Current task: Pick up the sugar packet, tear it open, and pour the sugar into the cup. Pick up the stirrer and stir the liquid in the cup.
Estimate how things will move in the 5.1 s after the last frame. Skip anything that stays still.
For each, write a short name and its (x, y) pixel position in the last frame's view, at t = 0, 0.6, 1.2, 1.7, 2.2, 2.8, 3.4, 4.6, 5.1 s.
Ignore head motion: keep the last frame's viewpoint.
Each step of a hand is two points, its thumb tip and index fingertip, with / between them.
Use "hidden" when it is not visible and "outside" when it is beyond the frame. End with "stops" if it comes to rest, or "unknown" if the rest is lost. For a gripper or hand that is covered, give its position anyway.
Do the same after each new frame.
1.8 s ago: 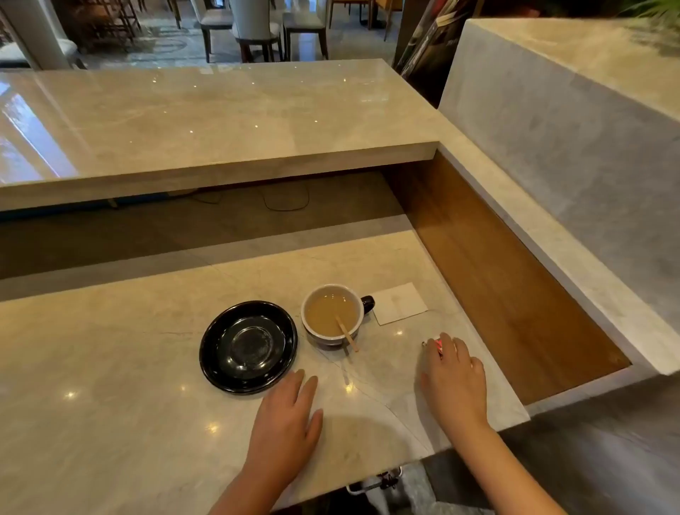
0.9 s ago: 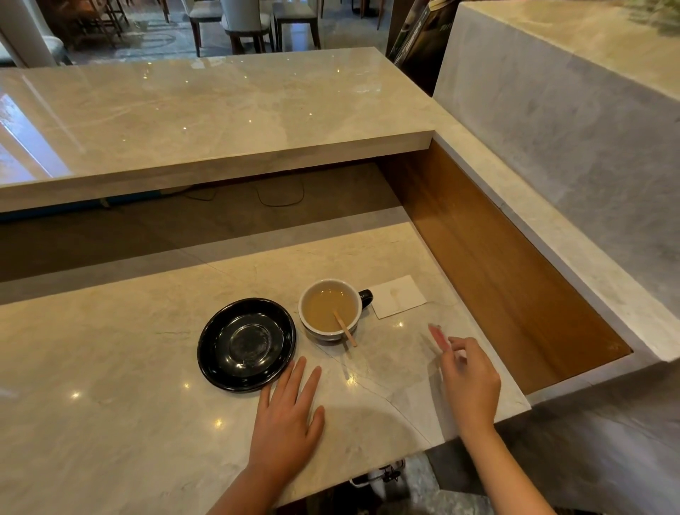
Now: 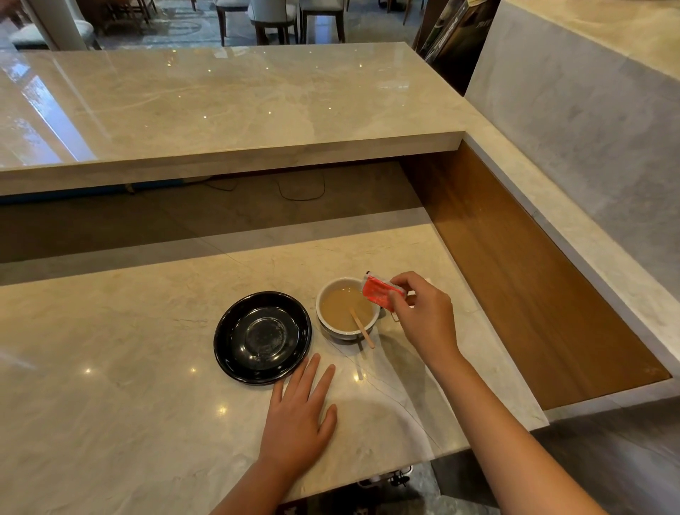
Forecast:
red sugar packet: (379, 291) (361, 291) (396, 298) (470, 329) (459, 341) (462, 346) stops
wooden stirrer: (362, 328) (362, 328) (362, 328) (362, 328) (362, 328) (362, 328) (364, 294) (372, 315) (346, 312)
right hand: (392, 290)/(389, 286) (369, 281)/(366, 281) (410, 301)/(408, 298) (478, 339)/(478, 338) (450, 358)/(455, 353) (385, 359)/(388, 327) (376, 292)/(371, 287) (386, 303)/(380, 309) (363, 305)/(352, 305)

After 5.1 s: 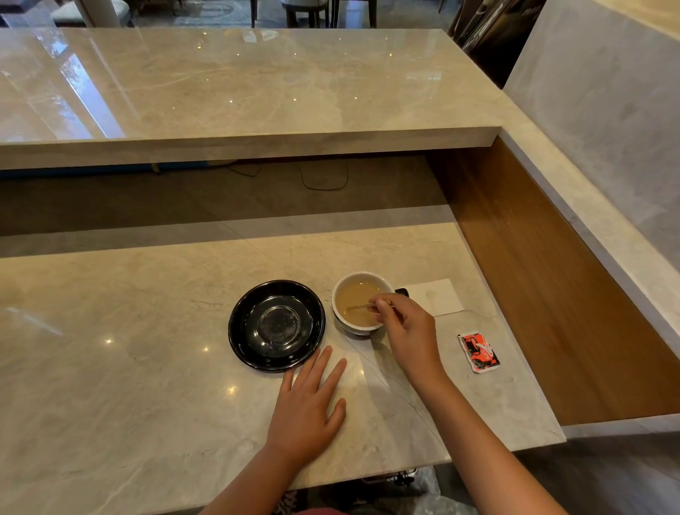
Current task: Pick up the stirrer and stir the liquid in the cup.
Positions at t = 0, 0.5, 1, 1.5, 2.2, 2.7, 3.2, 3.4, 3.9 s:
wooden stirrer: (362, 307) (379, 307) (364, 310) (376, 301) (362, 311) (379, 309) (400, 314) (405, 312) (457, 296)
right hand: (380, 302)/(368, 300) (389, 315)/(384, 315) (380, 304)/(370, 304) (385, 308)/(380, 305) (377, 304)/(367, 302) (390, 321)/(385, 312) (424, 305)/(408, 309) (447, 304)/(430, 305) (498, 299)/(485, 293)

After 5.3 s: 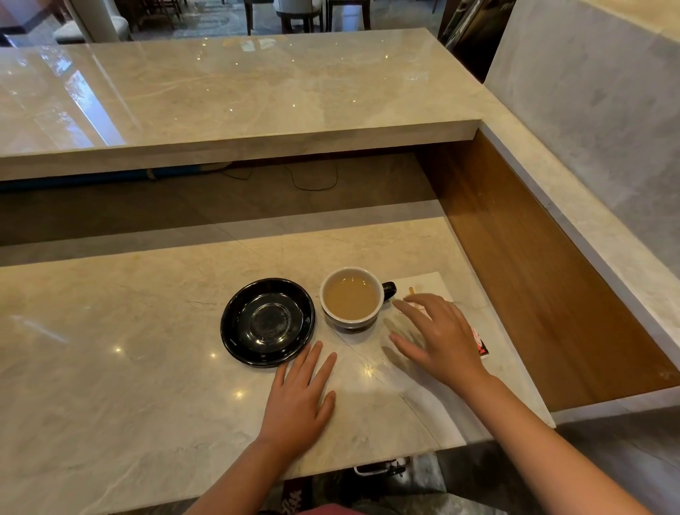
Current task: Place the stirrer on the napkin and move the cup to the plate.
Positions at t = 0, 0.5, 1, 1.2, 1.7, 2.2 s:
black and white coffee cup: (352, 298) (352, 298) (344, 299) (332, 299) (259, 301) (255, 307)
left hand: (332, 389)/(331, 353) (326, 403)/(325, 360) (293, 431)/(298, 382) stops
right hand: (394, 332)/(397, 300) (339, 332)/(326, 264) (339, 332)/(328, 272) (325, 333)/(317, 271) (251, 335)/(242, 269) (248, 340)/(242, 282)

